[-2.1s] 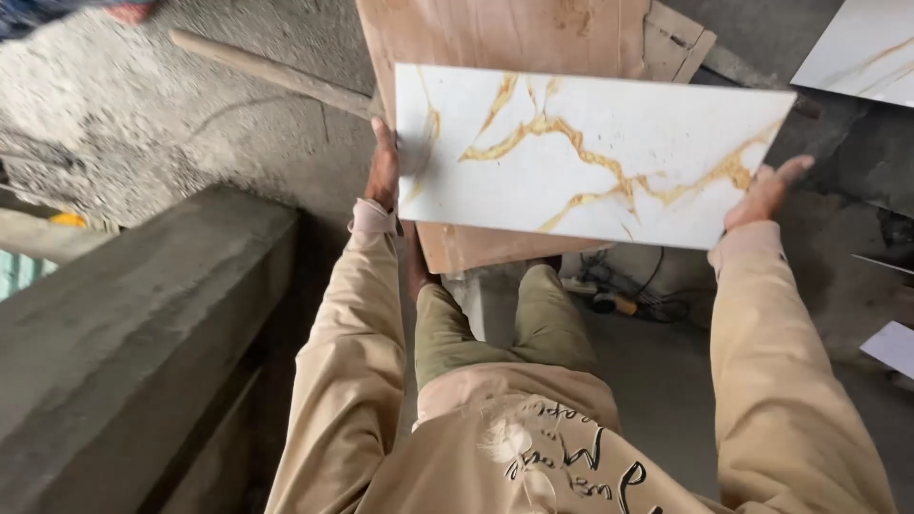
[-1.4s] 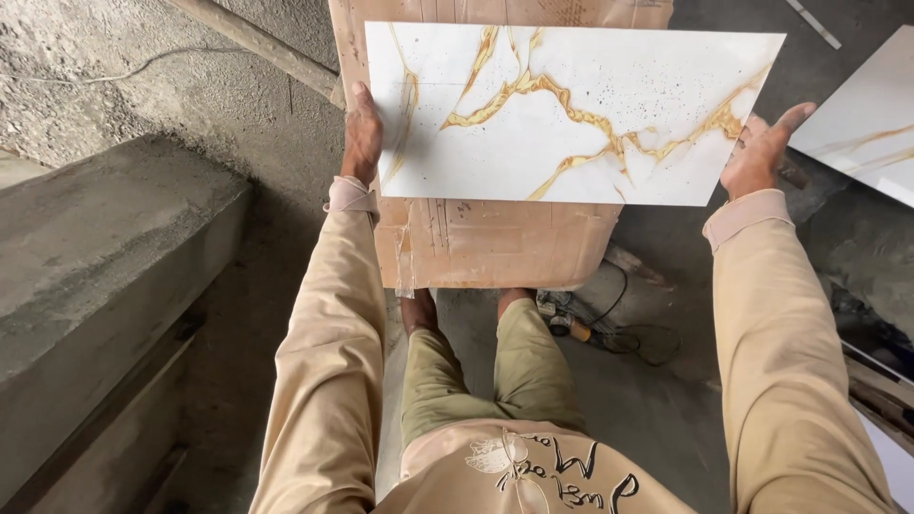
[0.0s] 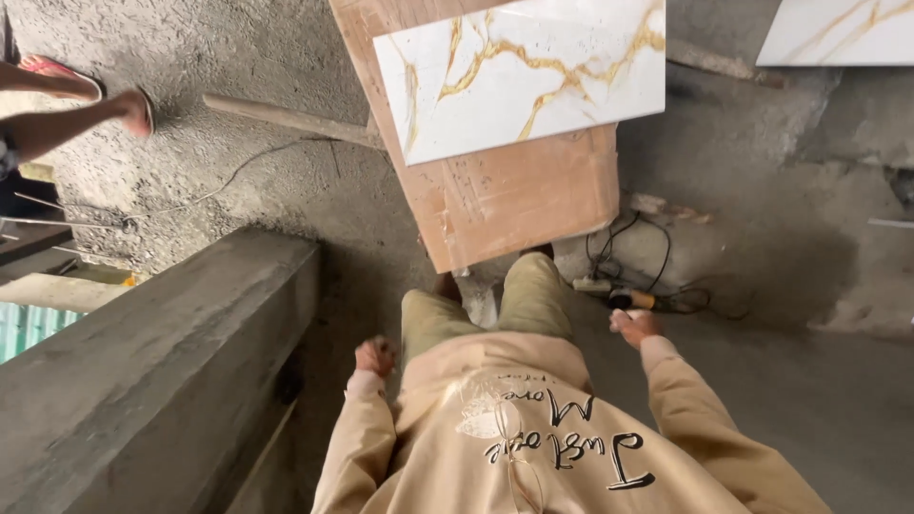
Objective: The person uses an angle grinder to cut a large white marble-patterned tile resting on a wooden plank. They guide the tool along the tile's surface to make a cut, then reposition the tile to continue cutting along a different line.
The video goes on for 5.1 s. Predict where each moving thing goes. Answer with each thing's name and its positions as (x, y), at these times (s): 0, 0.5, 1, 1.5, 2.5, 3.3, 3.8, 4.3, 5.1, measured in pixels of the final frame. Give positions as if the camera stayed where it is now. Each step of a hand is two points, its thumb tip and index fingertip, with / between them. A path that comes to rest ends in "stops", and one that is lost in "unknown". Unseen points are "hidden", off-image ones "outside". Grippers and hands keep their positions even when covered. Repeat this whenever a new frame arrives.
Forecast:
yellow angle grinder: (640, 300) (640, 300) (640, 300) (640, 300) (638, 299) (671, 338) (826, 285) (567, 200) (383, 163)
left hand: (391, 351)/(389, 349) (333, 319)/(339, 312) (354, 327)/(344, 330) (380, 308)/(380, 299) (551, 225)/(553, 232) (586, 246)/(583, 238) (803, 312)/(767, 302) (596, 242)/(589, 237) (412, 168)/(402, 172)
right hand: (614, 314)/(612, 325) (549, 352)/(558, 339) (569, 365)/(553, 373) (613, 348)/(607, 350) (642, 308)/(644, 297) (670, 349)/(675, 336) (816, 295)/(789, 276) (643, 191)/(634, 162) (610, 129)/(621, 146)

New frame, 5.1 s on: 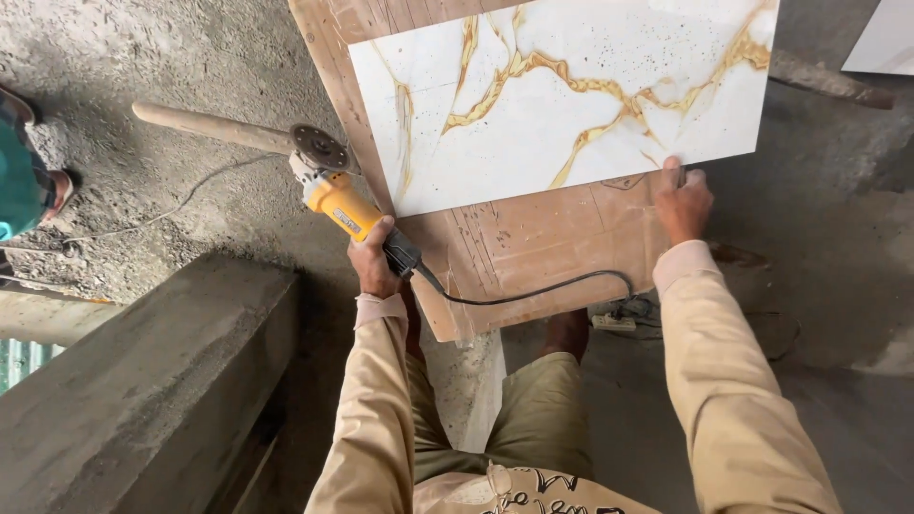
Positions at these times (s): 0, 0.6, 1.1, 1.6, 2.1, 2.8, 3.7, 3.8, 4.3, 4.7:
yellow angle grinder: (350, 210) (362, 177) (340, 225) (377, 294) (436, 245) (505, 203) (502, 88) (502, 80) stops
left hand: (391, 217)/(378, 220) (401, 191)/(384, 191) (389, 233)/(376, 228) (404, 282)/(404, 267) (468, 233)/(467, 241) (533, 212)/(515, 212) (511, 112)/(483, 101) (511, 106)/(483, 96) (510, 101)/(480, 94) (507, 101)/(478, 90)
right hand: (672, 157)/(682, 177) (657, 234)/(655, 250) (657, 249)/(664, 244) (469, 370)/(494, 327) (485, 293)/(498, 286) (497, 268)/(506, 235) (606, 198)/(648, 128) stops

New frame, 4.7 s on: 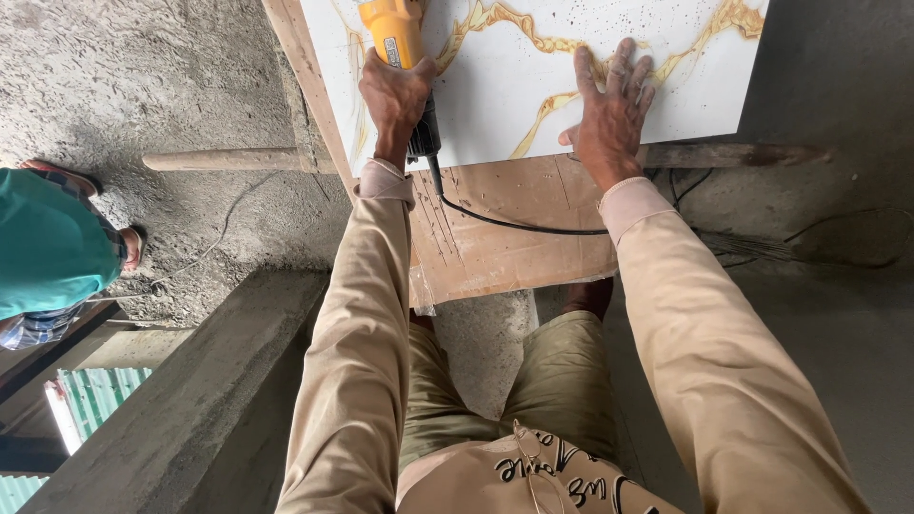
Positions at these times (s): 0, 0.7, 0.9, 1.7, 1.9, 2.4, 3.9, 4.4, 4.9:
yellow angle grinder: (396, 40) (394, 38) (394, 38) (394, 38) (393, 39) (392, 40) (394, 54) (396, 61) (396, 67)
left hand: (428, 62)/(399, 60) (424, 65)/(398, 61) (425, 67)/(398, 63) (426, 64)/(398, 61) (424, 67)/(398, 62) (423, 68)/(395, 63) (430, 72)/(397, 78) (428, 86)/(402, 84) (429, 89)/(404, 91)

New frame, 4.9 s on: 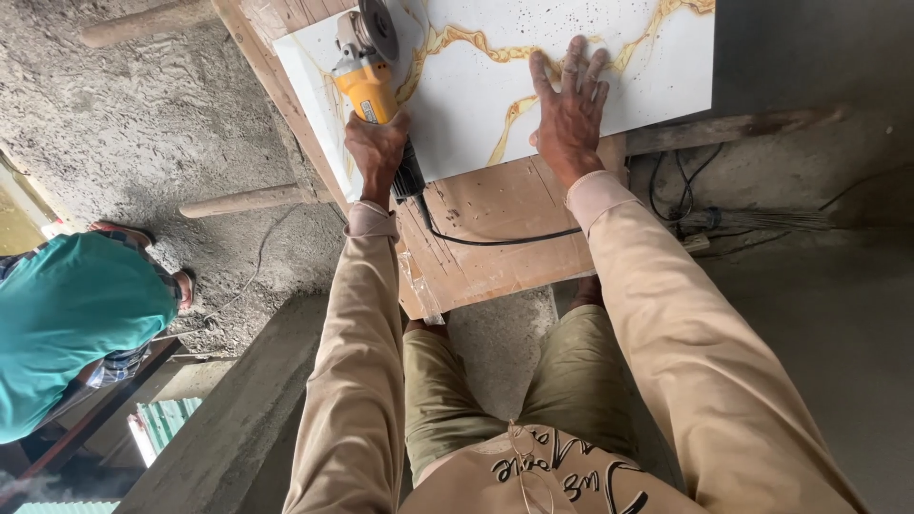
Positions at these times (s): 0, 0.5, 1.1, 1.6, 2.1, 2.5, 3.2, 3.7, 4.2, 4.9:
left hand: (403, 112)/(381, 117) (401, 120)/(388, 131) (400, 118)/(392, 125) (399, 127)/(377, 130) (401, 129)/(392, 133) (393, 123)/(391, 127) (397, 121)/(393, 128) (407, 128)/(384, 131) (405, 126)/(381, 132) (399, 105)/(376, 124)

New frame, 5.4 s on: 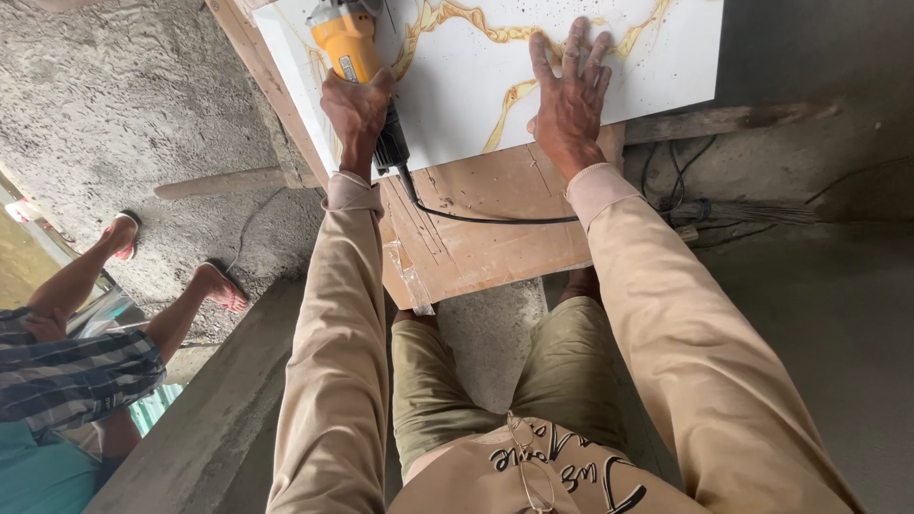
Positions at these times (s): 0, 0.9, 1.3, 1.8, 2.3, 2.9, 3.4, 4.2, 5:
yellow angle grinder: (351, 54) (352, 53) (351, 52) (352, 52) (353, 52) (352, 53) (355, 56) (360, 71) (364, 78)
left hand: (382, 78)/(363, 82) (385, 75)/(365, 80) (384, 75)/(366, 80) (387, 75)/(368, 80) (386, 75)/(364, 81) (388, 75)/(367, 83) (388, 78)/(363, 88) (394, 90)/(370, 99) (395, 97)/(372, 106)

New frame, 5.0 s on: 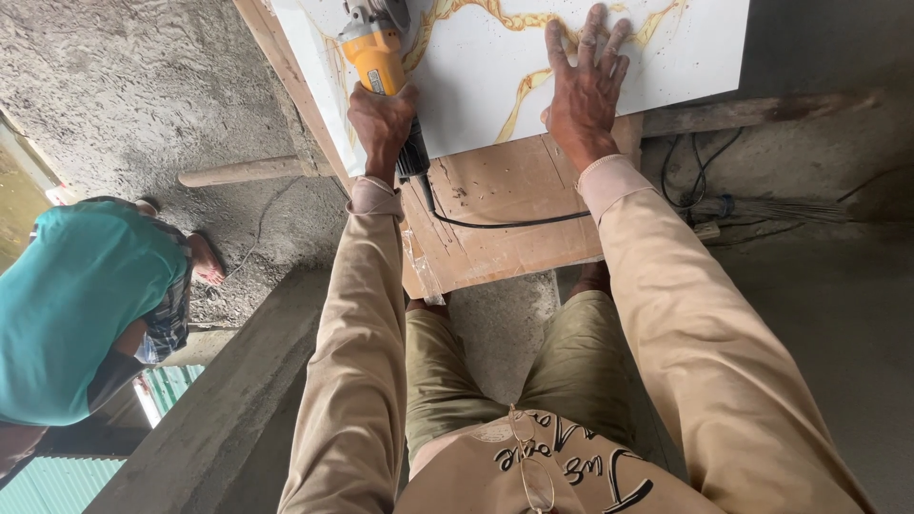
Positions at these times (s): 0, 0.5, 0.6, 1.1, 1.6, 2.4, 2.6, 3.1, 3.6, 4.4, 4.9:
white tile with gold marble veins: (514, 43) (514, 43) (514, 43) (514, 43) (514, 43) (514, 43) (511, 21) (510, 41) (532, 86) (545, 88) (426, 89)
yellow angle grinder: (378, 67) (379, 69) (379, 69) (378, 69) (380, 71) (363, 91) (342, 136) (314, 263) (347, 292) (328, 366) (311, 353)
left hand: (410, 87)/(386, 96) (411, 91)/(389, 98) (412, 89)/(387, 96) (411, 90)/(387, 97) (412, 89)/(387, 94) (398, 97)/(372, 90) (379, 138)/(353, 125) (339, 254)/(336, 261) (371, 279)/(364, 286) (347, 365)/(345, 361) (337, 350)/(330, 350)
right hand: (553, 111)/(554, 22) (551, 113)/(554, 23) (551, 113)/(554, 24) (549, 112)/(553, 23) (547, 115)/(553, 23) (535, 16)/outside outside outside (671, 21)/(705, 41) (695, 106)/(693, 176) (497, 144)/(505, 174)

